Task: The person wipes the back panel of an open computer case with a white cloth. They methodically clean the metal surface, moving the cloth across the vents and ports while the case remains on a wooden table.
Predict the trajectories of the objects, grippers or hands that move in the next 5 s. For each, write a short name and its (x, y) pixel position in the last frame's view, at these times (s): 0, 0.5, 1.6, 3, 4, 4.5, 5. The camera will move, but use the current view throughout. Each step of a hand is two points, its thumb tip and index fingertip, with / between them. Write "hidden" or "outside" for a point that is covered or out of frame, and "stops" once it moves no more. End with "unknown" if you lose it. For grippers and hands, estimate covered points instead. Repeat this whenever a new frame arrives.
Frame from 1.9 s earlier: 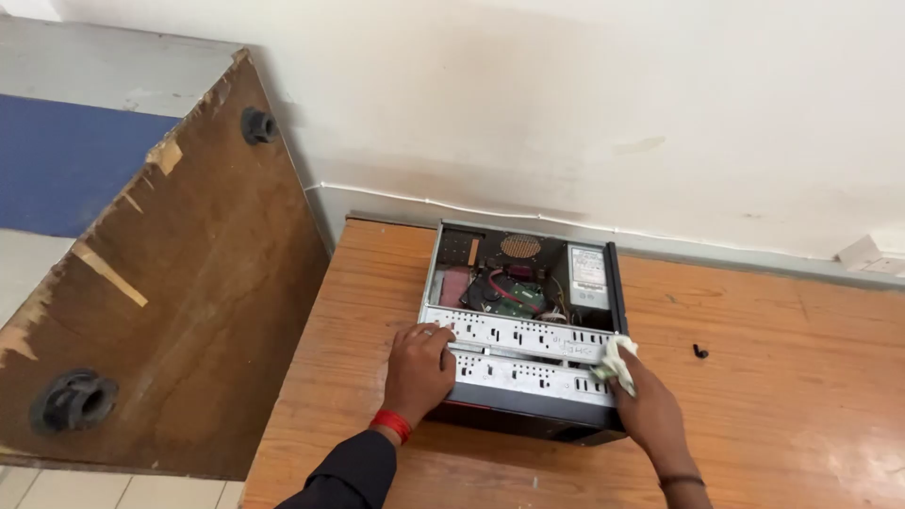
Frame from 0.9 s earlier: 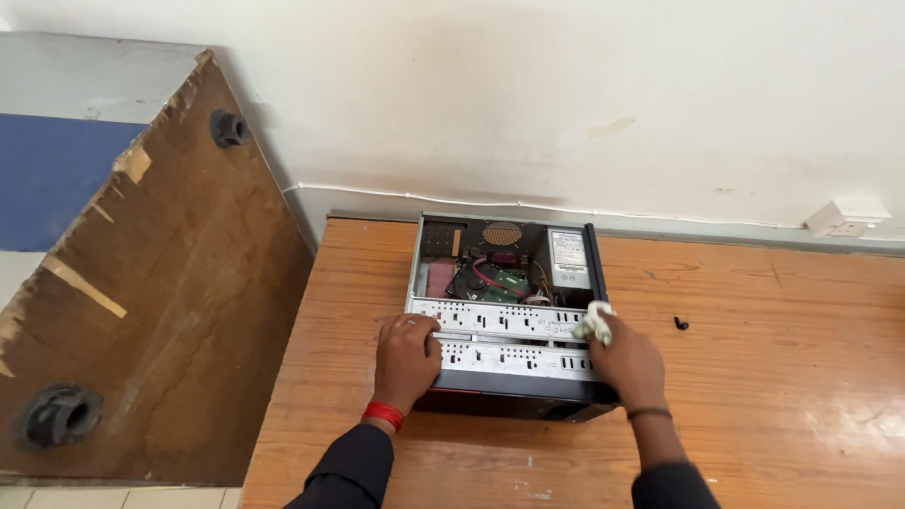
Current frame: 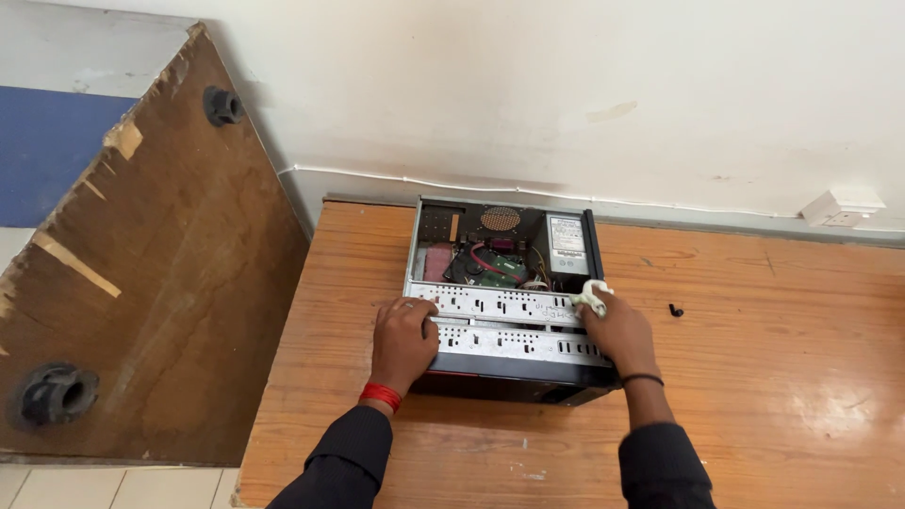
white cloth: (591, 297) (598, 345) (602, 342) (524, 356) (497, 328) (575, 318) (417, 297)
left hand: (427, 320)/(433, 314) (427, 317)/(432, 313) (429, 317)/(434, 312) (428, 307)/(400, 271) (412, 309)/(401, 273) (408, 303)/(397, 272) (412, 296)/(402, 276)
right hand: (579, 306)/(593, 289) (584, 355)/(602, 335) (589, 348)/(603, 326) (507, 377)/(502, 338) (489, 347)/(478, 306) (550, 340)/(573, 306) (424, 347)/(419, 307)

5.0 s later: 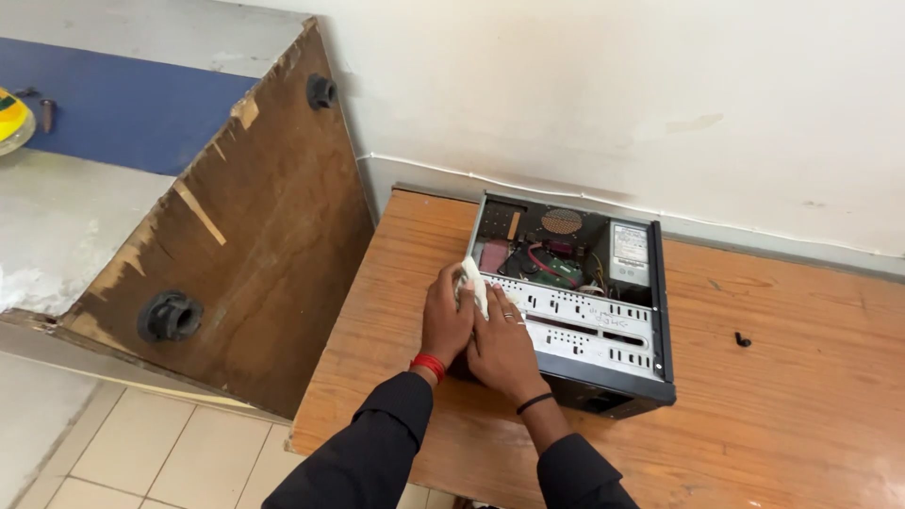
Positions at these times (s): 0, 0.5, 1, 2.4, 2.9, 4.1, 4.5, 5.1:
white cloth: (474, 286) (511, 307) (489, 284) (473, 301) (442, 370) (556, 330) (568, 333) (528, 328)
left hand: (469, 283)/(462, 264) (515, 330)/(516, 295) (500, 305)/(505, 283) (477, 279)/(459, 259) (450, 297)/(462, 290) (573, 359)/(569, 309) (580, 360)/(585, 316) (522, 335)/(546, 337)
right hand: (474, 334)/(475, 295) (588, 387)/(620, 332) (580, 393)/(603, 336) (582, 397)/(603, 336) (582, 396)/(602, 336) (584, 396)/(603, 336) (597, 399)/(625, 329) (575, 392)/(614, 335)

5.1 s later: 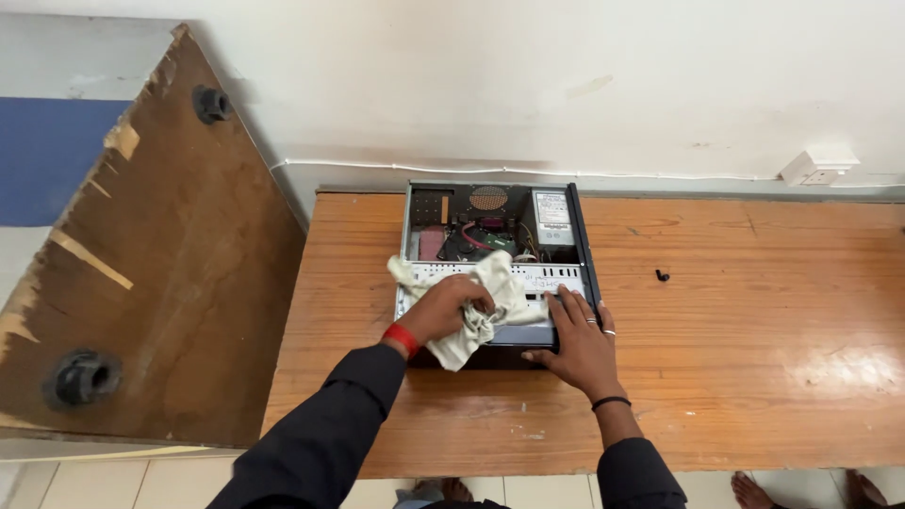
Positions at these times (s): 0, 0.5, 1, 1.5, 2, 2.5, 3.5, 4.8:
white cloth: (470, 304) (483, 301) (492, 294) (488, 289) (518, 293) (473, 294) (483, 288) (547, 306)
left hand: (465, 312)/(488, 308) (475, 314)/(471, 285) (508, 310)/(505, 288) (489, 311)/(492, 275) (527, 317)/(537, 283) (454, 319)/(471, 284) (480, 314)/(490, 278) (553, 345)/(577, 312)
right hand: (524, 354)/(549, 294) (523, 360)/(547, 296) (529, 355)/(553, 290) (559, 360)/(561, 285) (573, 367)/(573, 280) (569, 371)/(570, 286) (575, 359)/(589, 273) (561, 332)/(593, 299)

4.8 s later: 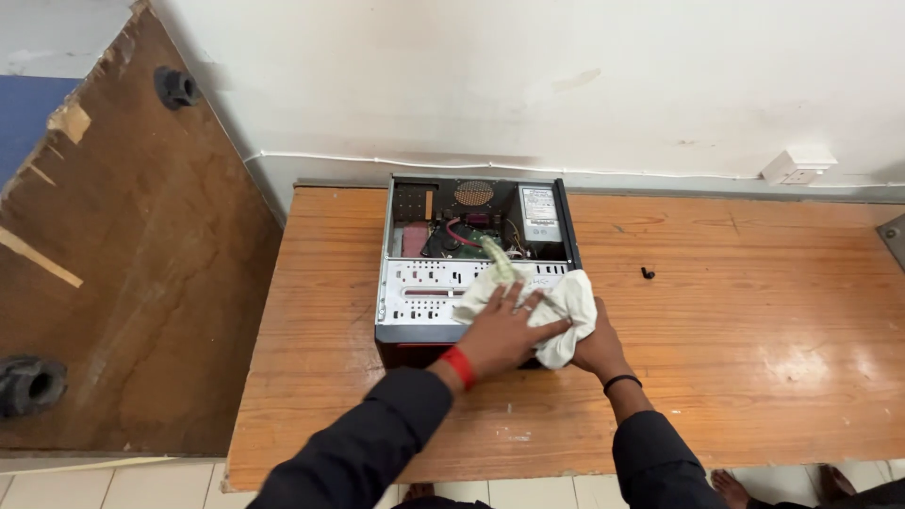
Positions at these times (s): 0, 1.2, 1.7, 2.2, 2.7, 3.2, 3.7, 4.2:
white cloth: (537, 307) (508, 307) (392, 341) (397, 328) (423, 295) (308, 217) (470, 308) (474, 324)
left hand: (543, 347)/(567, 314) (504, 340)/(522, 318) (365, 371)/(368, 346) (393, 310)/(379, 309) (436, 288)/(431, 281) (314, 215)/(292, 194) (464, 319)/(451, 283) (490, 341)/(459, 306)
right hand: (549, 333)/(581, 300) (568, 355)/(576, 277) (563, 364)/(566, 281) stops

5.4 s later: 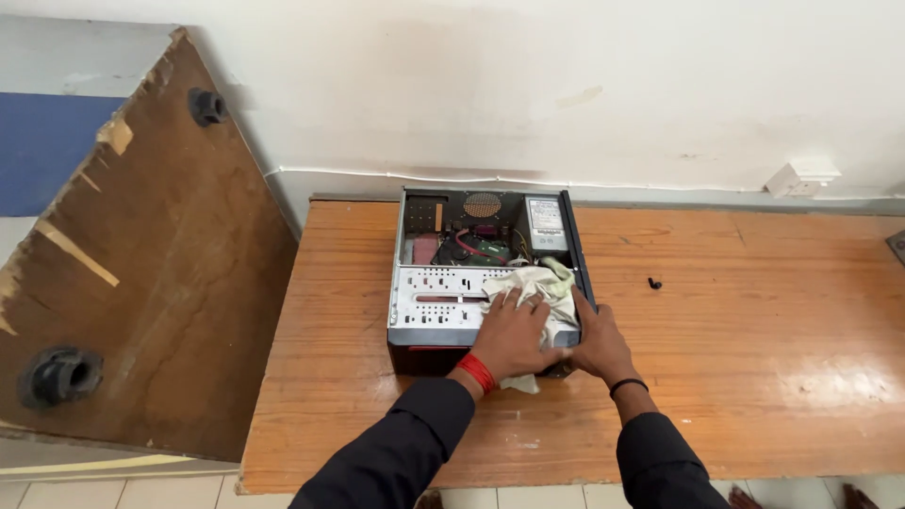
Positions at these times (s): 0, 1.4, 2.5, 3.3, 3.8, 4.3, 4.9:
white cloth: (537, 308) (474, 261) (486, 318) (460, 302) (497, 320) (463, 316) (514, 331)
left hand: (552, 341)/(542, 300) (464, 219)/(456, 217) (493, 311)/(444, 278) (498, 305)/(444, 256) (515, 328)/(521, 301) (480, 332)/(495, 311) (537, 347)/(542, 328)
right hand: (571, 358)/(572, 283) (568, 363)/(572, 283) (572, 359)/(572, 284) (569, 360)/(572, 285) (565, 368)/(584, 280) (568, 357)/(584, 277) (555, 339)/(585, 276)

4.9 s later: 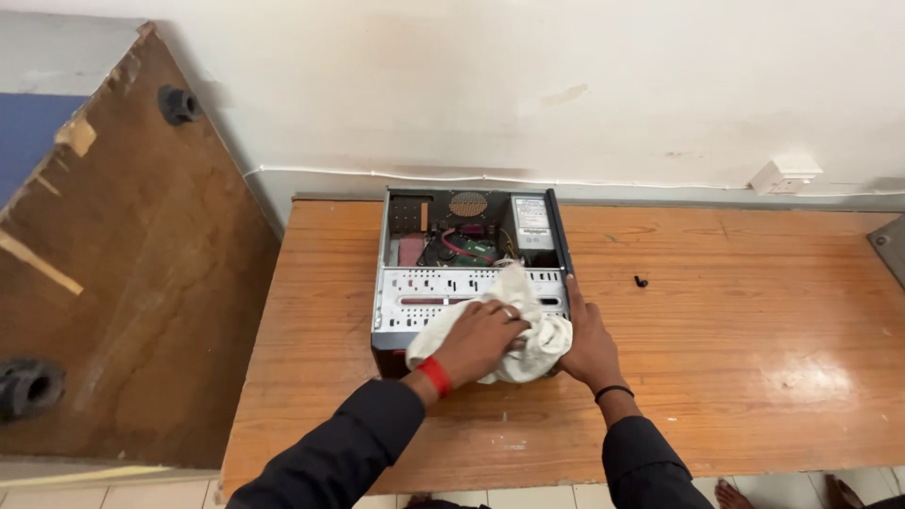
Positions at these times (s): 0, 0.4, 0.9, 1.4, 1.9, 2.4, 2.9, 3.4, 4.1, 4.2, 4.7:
white cloth: (502, 331) (416, 337) (502, 337) (425, 335) (424, 332) (417, 326) (424, 333) (484, 283) (511, 301) (471, 298) (535, 294)
left hand: (525, 347)/(530, 327) (425, 338)/(413, 316) (533, 351)/(520, 315) (433, 350)/(418, 313) (437, 350)/(421, 313) (442, 350)/(422, 316) (444, 330)/(419, 315) (460, 269)/(454, 246) (415, 294)/(399, 264) (408, 284)/(394, 256) (391, 278)/(373, 259)
right hand: (543, 338)/(573, 275) (559, 357)/(575, 274) (553, 348)/(574, 275) (562, 354)/(568, 280) (558, 355)/(580, 276) (559, 358)/(581, 276) (559, 346)/(568, 274) (493, 363)/(539, 267) (485, 327)/(496, 286) (444, 327)/(453, 275) (523, 315)/(512, 285)

